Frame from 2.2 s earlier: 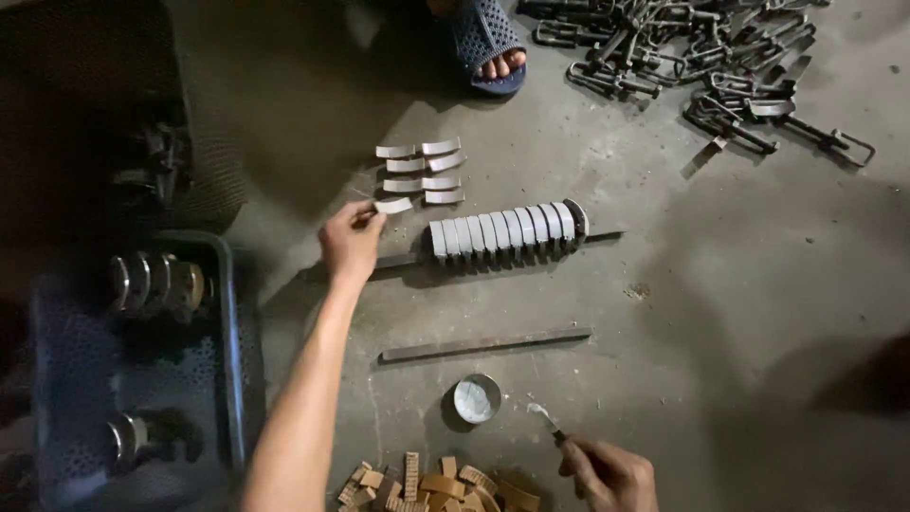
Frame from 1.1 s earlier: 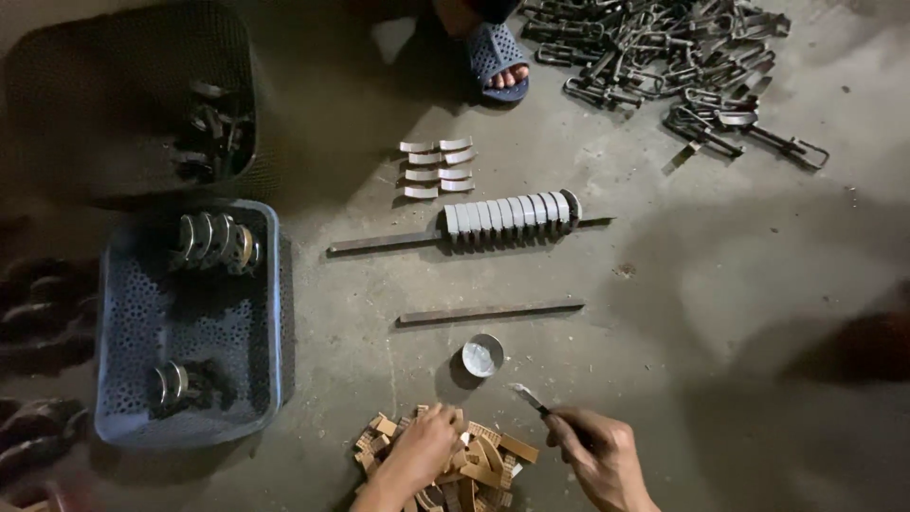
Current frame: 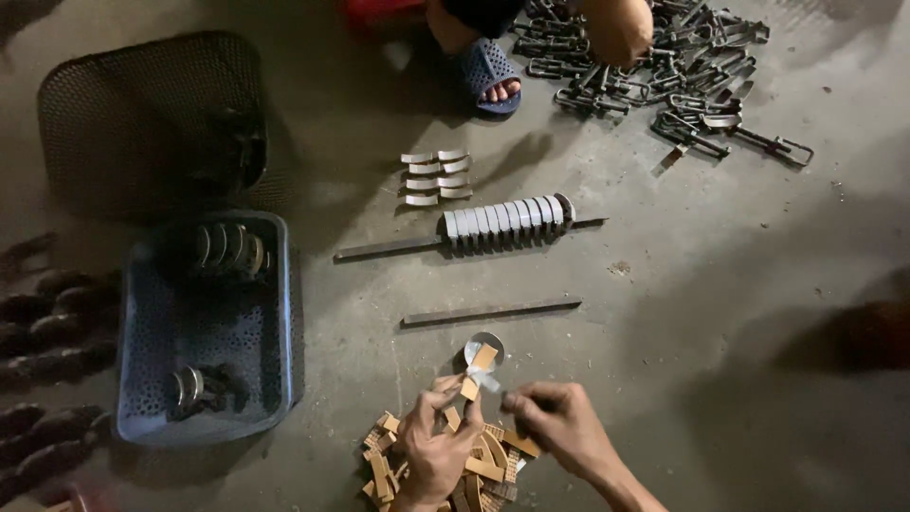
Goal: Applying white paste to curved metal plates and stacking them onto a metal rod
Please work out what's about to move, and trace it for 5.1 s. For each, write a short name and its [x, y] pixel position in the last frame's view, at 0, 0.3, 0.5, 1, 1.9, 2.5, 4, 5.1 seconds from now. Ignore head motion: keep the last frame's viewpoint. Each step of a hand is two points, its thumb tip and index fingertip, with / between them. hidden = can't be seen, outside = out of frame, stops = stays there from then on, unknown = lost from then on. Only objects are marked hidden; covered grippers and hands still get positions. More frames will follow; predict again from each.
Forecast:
small metal spatula: [498, 390] [499, 387] [506, 370] [519, 353] [524, 363] [536, 336] [525, 366] [559, 359]
curved tan plate: [478, 371] [477, 367] [481, 373] [489, 395] [486, 365] [485, 363] [485, 356] [348, 176]
left hand: [479, 403]/[459, 401] [482, 401]/[461, 398] [483, 405]/[464, 403] [474, 396]/[481, 371] [485, 397]/[468, 397] [486, 393]/[469, 383] [483, 391]/[469, 383] [342, 189]/[334, 178]
right hand: [512, 403]/[506, 411] [518, 403]/[513, 400] [522, 388]/[517, 384] [533, 381]/[524, 373] [535, 381]/[532, 381] [549, 358]/[545, 356] [537, 385]/[530, 380] [572, 377]/[567, 377]

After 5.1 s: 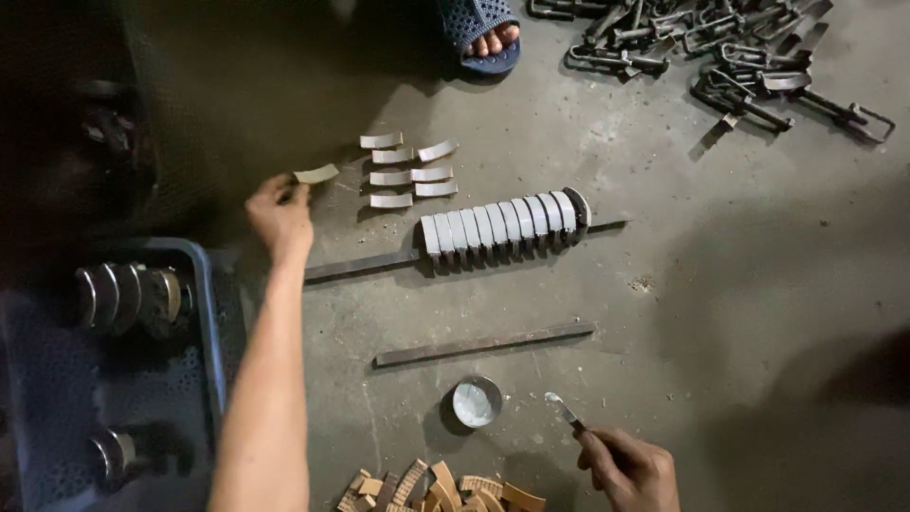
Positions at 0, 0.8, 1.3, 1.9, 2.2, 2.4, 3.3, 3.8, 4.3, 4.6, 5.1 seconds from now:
small metal spatula: [570, 417] [556, 431] [552, 457] [563, 477] [556, 483] [551, 482] [552, 482] [553, 486] [549, 489] [554, 490] [540, 467]
curved tan plate: [316, 175] [355, 188] stops
pile of curved tan plates: [434, 491] [434, 491] [434, 491] [403, 506] [371, 501] [365, 499] [372, 478] [354, 472] [336, 477] [337, 487] outside
left hand: [309, 190]/[298, 178] [309, 288]/[303, 294] outside outside/[454, 506] [359, 480]/[349, 456] [364, 472]/[318, 429] outside outside outside [375, 471]/[373, 466] [487, 484]/[514, 468]
right hand: [585, 443]/[579, 440] [573, 456]/[566, 458] [567, 486]/[559, 486] outside outside outside outside/[558, 506] outside outside outside [561, 503]/[556, 503]

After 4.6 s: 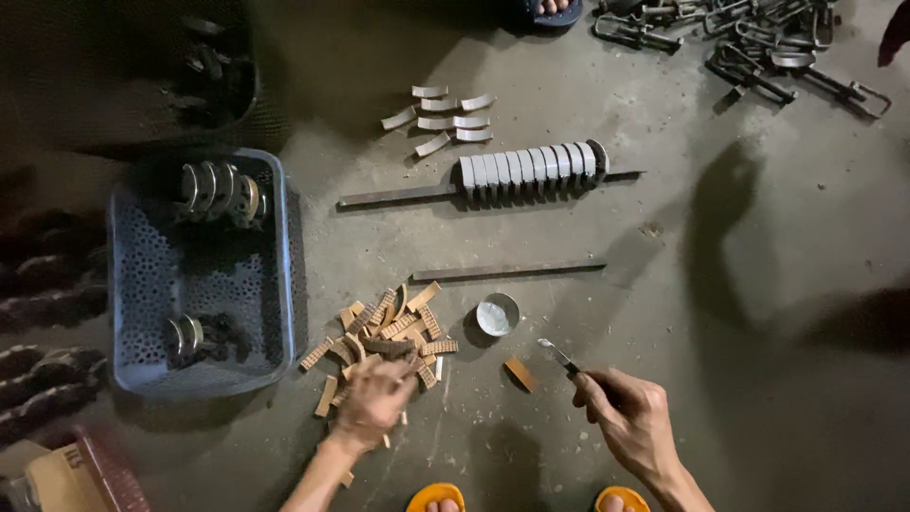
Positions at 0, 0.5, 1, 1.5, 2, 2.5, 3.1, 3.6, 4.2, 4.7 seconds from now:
small metal spatula: [564, 361] [553, 342] [559, 333] [518, 345] [531, 331] [537, 308] [517, 324] [533, 343] [523, 345] [599, 327]
curved tan plate: [520, 374] [520, 377] [500, 358] [471, 331] [485, 326] [486, 329] [505, 375] [498, 337] [498, 338] [430, 267]
left hand: [401, 376]/[401, 370] [500, 396]/[526, 378] [476, 367]/[494, 354] [466, 356]/[448, 351] [481, 358]/[464, 353] [483, 362]/[467, 351] [495, 371]/[492, 326] [491, 366]/[478, 360] [495, 372]/[477, 365] [426, 292]/[411, 285]
right hand: [578, 383]/[570, 384] [571, 367]/[566, 372] [572, 352]/[568, 358] [526, 361]/[516, 369] [543, 353]/[537, 352] [551, 334]/[547, 332] [521, 351]/[514, 343] [541, 358]/[533, 368] [543, 366]/[538, 362] [608, 350]/[597, 360]

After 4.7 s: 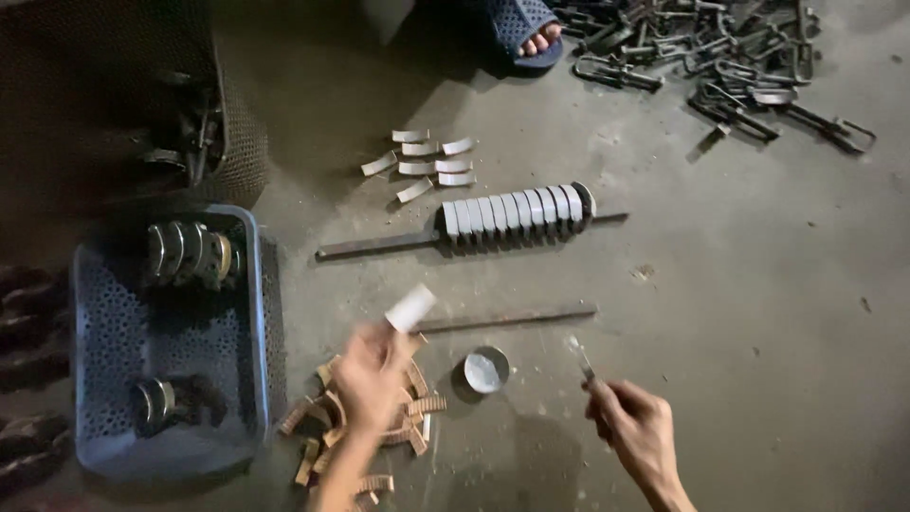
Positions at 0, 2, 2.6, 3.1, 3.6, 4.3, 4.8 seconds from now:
small metal spatula: [584, 364] [567, 441] [524, 415] [491, 395] [498, 405] [491, 404] [487, 404]
curved tan plate: [409, 309] [331, 168] stops
curved tan plate: hidden hidden hidden hidden hidden [381, 380] [429, 387]
small round cup of white paste: [485, 370] [485, 370] [473, 389] [469, 389] [464, 401] stops
right hand: [594, 389]/[584, 399] [581, 451]/[583, 452] [513, 396]/[514, 385] [512, 408]/[507, 420] [514, 424]/[518, 416] [505, 420]/[506, 404] [504, 423]/[495, 435]

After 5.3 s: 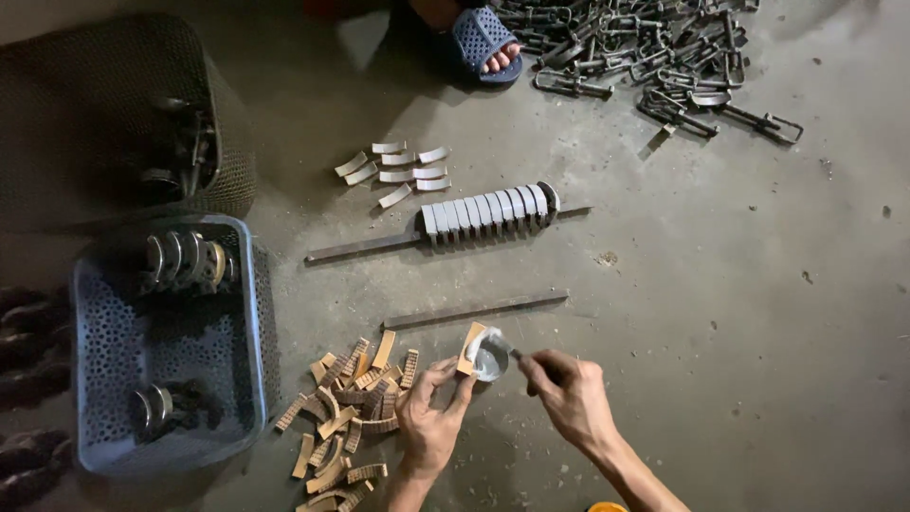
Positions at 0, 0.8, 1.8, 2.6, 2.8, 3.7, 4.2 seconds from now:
small metal spatula: [509, 351] [541, 325] [488, 378] [505, 329] [545, 321] [510, 355] [491, 357]
curved tan plate: [471, 348] [480, 367] [466, 356] [473, 353] [429, 283] [466, 181] [466, 181]
left hand: [473, 384]/[454, 378] [463, 380]/[464, 361] [467, 391]/[449, 383] [472, 386]/[453, 379] [422, 309]/[413, 299] [395, 358]/[378, 339] [399, 372]/[389, 353]
right hand: [521, 369]/[518, 372] [549, 355]/[544, 345] [506, 387]/[498, 394] [523, 353]/[523, 348] [559, 346]/[556, 344] [525, 372]/[526, 363] [507, 380]/[503, 373]

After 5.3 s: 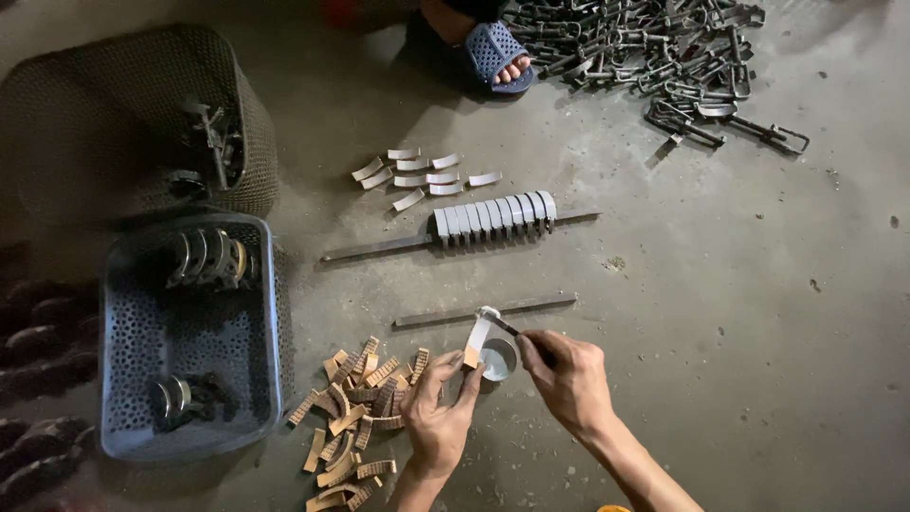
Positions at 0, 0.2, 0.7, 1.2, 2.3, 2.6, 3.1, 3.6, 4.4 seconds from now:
small metal spatula: [506, 327] [537, 309] [508, 346] [513, 345] [510, 361] [497, 362] [529, 336] [508, 371] [515, 371]
curved tan plate: [476, 340] [474, 350] [477, 351] [492, 391] [472, 347] [477, 352] [479, 348] [447, 204] [483, 179]
left hand: [481, 375]/[461, 365] [463, 372]/[451, 347] [469, 387]/[471, 372] [477, 378]/[482, 356] [475, 383]/[458, 369] [478, 384]/[461, 377] [479, 378]/[465, 365] [440, 224]/[432, 213] [380, 352]/[374, 344]
right hand: [525, 344]/[522, 338] [547, 336]/[542, 329] [525, 365]/[522, 350] [524, 372]/[520, 358] [520, 373]/[511, 374] [516, 380]/[513, 374] [547, 358]/[545, 355] [529, 388]/[526, 391] [529, 388]/[531, 382]

